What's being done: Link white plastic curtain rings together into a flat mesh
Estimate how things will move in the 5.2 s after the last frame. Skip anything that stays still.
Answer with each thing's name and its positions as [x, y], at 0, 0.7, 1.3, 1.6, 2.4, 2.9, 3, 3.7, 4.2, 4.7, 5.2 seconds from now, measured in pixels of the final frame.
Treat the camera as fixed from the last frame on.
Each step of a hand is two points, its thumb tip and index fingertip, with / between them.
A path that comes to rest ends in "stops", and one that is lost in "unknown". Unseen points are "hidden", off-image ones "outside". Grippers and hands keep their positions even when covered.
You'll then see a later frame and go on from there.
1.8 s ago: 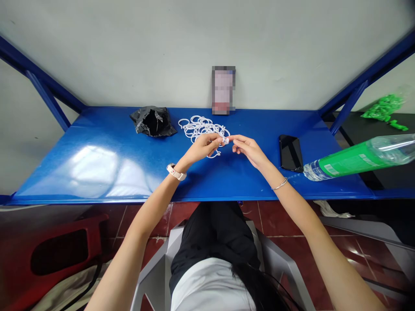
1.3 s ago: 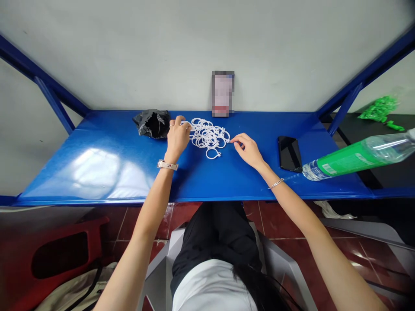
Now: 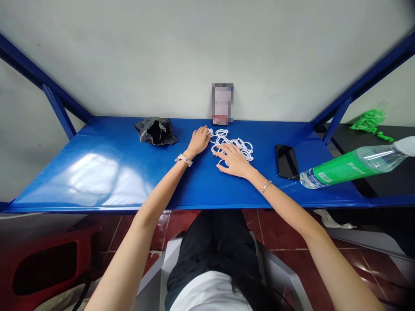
pile of white curtain rings: [233, 147] [256, 145] [262, 148] stops
white plastic curtain ring: hidden hidden [239, 145] [229, 142] [220, 147] [218, 146] [219, 147] [222, 148] stops
left hand: [209, 135]/[210, 133] [235, 143]/[236, 142] [240, 146]/[240, 148] [231, 147]/[228, 151] [224, 152]/[220, 143] [223, 152]/[220, 142] [223, 153]/[220, 143] [227, 155]/[223, 143] [229, 156]/[219, 150] [229, 152]/[220, 155] [230, 149]/[225, 155]
right hand: [217, 165]/[213, 154] [248, 148]/[248, 150] [253, 138]/[249, 140] [230, 143]/[230, 141] [244, 140]/[238, 142] [256, 140]/[251, 135] [249, 141]/[244, 137] [229, 150]/[227, 150] [229, 149]/[230, 151] [230, 150]/[231, 154] [232, 148]/[233, 152]

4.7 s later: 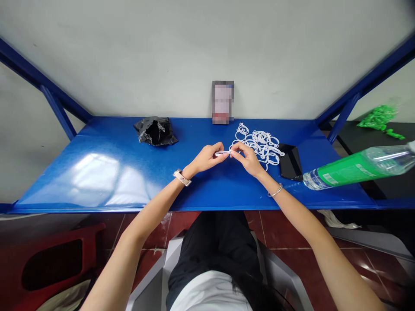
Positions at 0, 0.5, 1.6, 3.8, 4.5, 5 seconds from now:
white plastic curtain ring: [223, 152] [224, 151] [215, 149] [195, 138] stops
left hand: [230, 153]/[220, 156] [231, 150]/[226, 155] [218, 152]/[215, 147] unknown
right hand: [230, 151]/[232, 154] [232, 148]/[234, 152] [231, 151]/[227, 151] [227, 159]/[222, 159] [231, 154]/[225, 151] [227, 154]/[225, 152]

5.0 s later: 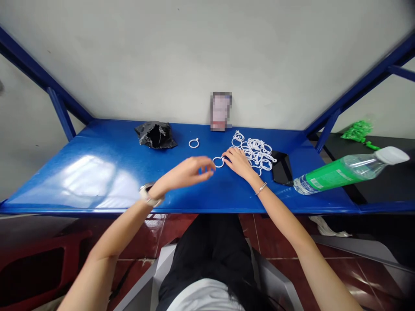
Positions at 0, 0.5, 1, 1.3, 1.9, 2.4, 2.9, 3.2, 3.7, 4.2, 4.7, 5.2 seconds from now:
white plastic curtain ring: [218, 162] [216, 158] [215, 153] [215, 148] [215, 151] [214, 153] [214, 152] [217, 153] [215, 155] [214, 153] [217, 148] [217, 149]
left hand: [212, 175]/[212, 173] [219, 161]/[217, 158] [218, 145]/[217, 153] [221, 152]/[217, 145] [221, 155]/[218, 149] [218, 156]/[217, 151] [218, 149]/[214, 153] [218, 146]/[213, 157] [218, 143]/[217, 154] [220, 149]/[220, 147] [223, 157]/[220, 141] [223, 157]/[221, 143]
right hand: [224, 158]/[221, 157] [221, 160]/[218, 156] [220, 149]/[218, 148] [221, 144]/[219, 144] [221, 147]/[219, 147] [220, 151]/[221, 153] [221, 151]/[223, 155] [222, 151]/[226, 154] [220, 152]/[219, 153] [220, 154]/[220, 154] [225, 151]/[224, 152] [225, 151]/[225, 153]

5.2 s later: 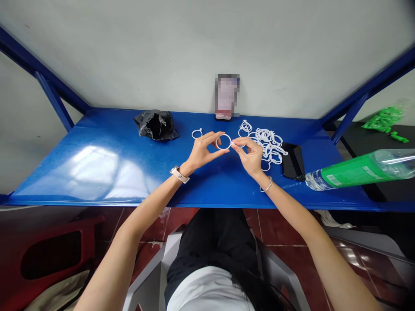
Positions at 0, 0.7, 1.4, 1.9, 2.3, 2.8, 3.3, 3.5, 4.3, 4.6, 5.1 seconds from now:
white plastic curtain ring: [223, 142] [223, 140] [226, 142] [209, 138] [209, 136] stops
white plastic curtain ring: hidden hidden hidden hidden [239, 142] [239, 143] [224, 141] [223, 141] [223, 142] [222, 147] [221, 143]
left hand: [230, 151]/[227, 135] [230, 149]/[225, 133] [223, 148]/[224, 147] [210, 141]/[209, 145] [208, 139]/[208, 145] [209, 139]/[208, 141] [224, 138]/[224, 144] [224, 138]/[224, 145] [227, 144]/[220, 148] [231, 153]/[222, 146] [227, 149]/[224, 137]
right hand: [232, 144]/[231, 146] [231, 143]/[232, 146] [232, 139]/[231, 138] [233, 144]/[228, 140] [237, 144]/[233, 140] [238, 145]/[236, 149] [226, 149]/[224, 151] [226, 149]/[224, 151] [230, 144]/[229, 147] [230, 141]/[229, 144] [229, 143]/[229, 143]

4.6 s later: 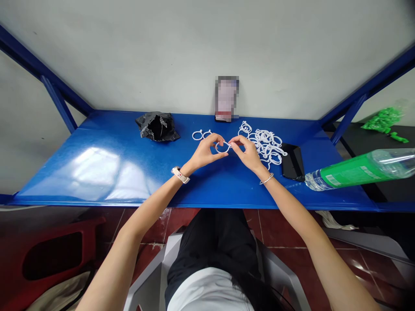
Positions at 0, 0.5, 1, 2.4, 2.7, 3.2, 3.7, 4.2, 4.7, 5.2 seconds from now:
left hand: [231, 153]/[222, 147] [227, 150]/[224, 138] [228, 151]/[228, 135] [231, 153]/[227, 135] [230, 152]/[226, 135] [230, 153]/[226, 137] [229, 153]/[226, 138] [229, 152]/[224, 136] [226, 149]/[224, 146] [220, 148]/[219, 149]
right hand: [230, 142]/[229, 145] [229, 144]/[228, 143] [231, 143]/[230, 145] [232, 143]/[231, 143] [233, 144]/[232, 145] [234, 144]/[234, 148] [234, 144]/[234, 148] [233, 144]/[232, 145] [235, 139]/[233, 142] [241, 138]/[237, 137]

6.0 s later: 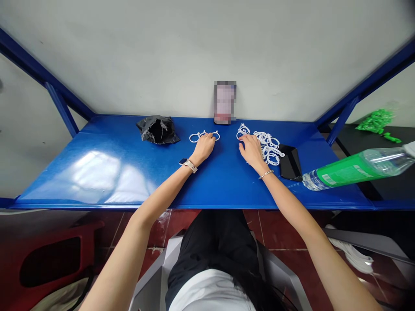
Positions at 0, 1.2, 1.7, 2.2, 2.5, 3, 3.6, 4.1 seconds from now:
white plastic curtain ring: [241, 136] [228, 151] [226, 151] [224, 152] [224, 152] [223, 148] [222, 143] [223, 142]
left hand: [213, 140]/[213, 144] [222, 154]/[225, 151] [225, 156]/[222, 154] [225, 158]/[222, 155] [225, 158]/[222, 156] [224, 153]/[221, 152] [223, 134]/[219, 148] [227, 138]/[225, 142]
right hand: [240, 143]/[236, 140] [232, 149]/[226, 146] [232, 150]/[225, 147] [230, 150]/[225, 149] [229, 148]/[225, 150] [229, 145]/[226, 147] [228, 145]/[228, 142] [230, 142]/[229, 143]

